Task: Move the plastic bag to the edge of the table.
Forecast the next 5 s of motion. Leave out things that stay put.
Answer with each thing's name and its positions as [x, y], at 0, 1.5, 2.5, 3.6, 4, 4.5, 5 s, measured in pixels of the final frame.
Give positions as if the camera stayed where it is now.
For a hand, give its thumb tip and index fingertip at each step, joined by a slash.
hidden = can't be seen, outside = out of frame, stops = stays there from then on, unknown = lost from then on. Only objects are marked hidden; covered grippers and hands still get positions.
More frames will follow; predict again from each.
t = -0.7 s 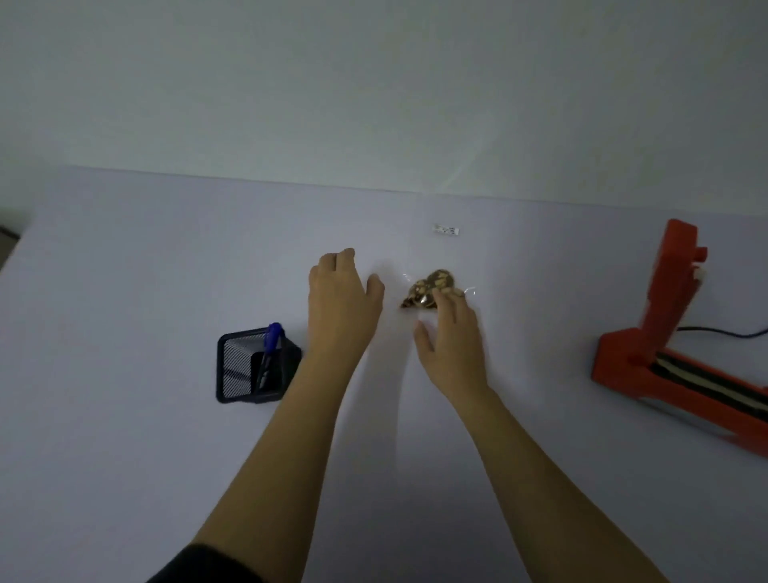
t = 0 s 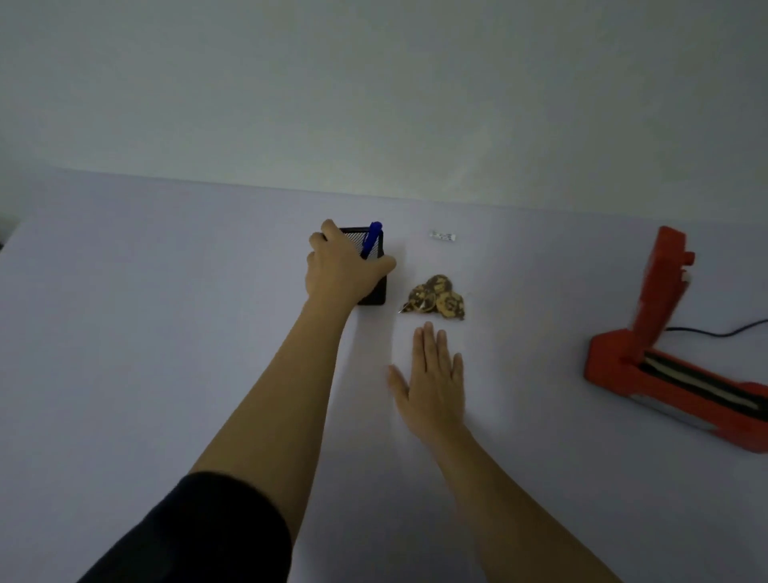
black mesh pen holder with blue pen: [364, 266] [371, 204] stops
small clear plastic scrap: hidden hidden [295, 472] outside hidden hidden hidden
left hand: [389, 257]/[335, 222] [291, 441]/[293, 422] [281, 479]/[280, 474] outside outside outside outside
right hand: [391, 362]/[426, 325] [386, 378]/[417, 341] [363, 415]/[389, 367] outside outside outside outside

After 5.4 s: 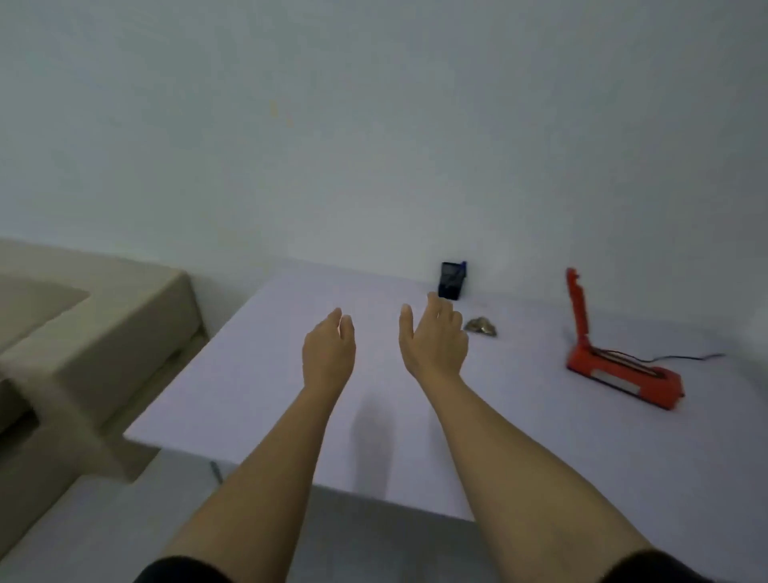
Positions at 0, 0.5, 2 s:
red heat sealer: [619, 367] [619, 367] [606, 318]
left hand: [357, 315]/[350, 307] [584, 315]/[593, 325] [587, 293]/[570, 295]
right hand: [422, 306]/[446, 292] [688, 337]/[716, 335] [629, 330]/[642, 335]

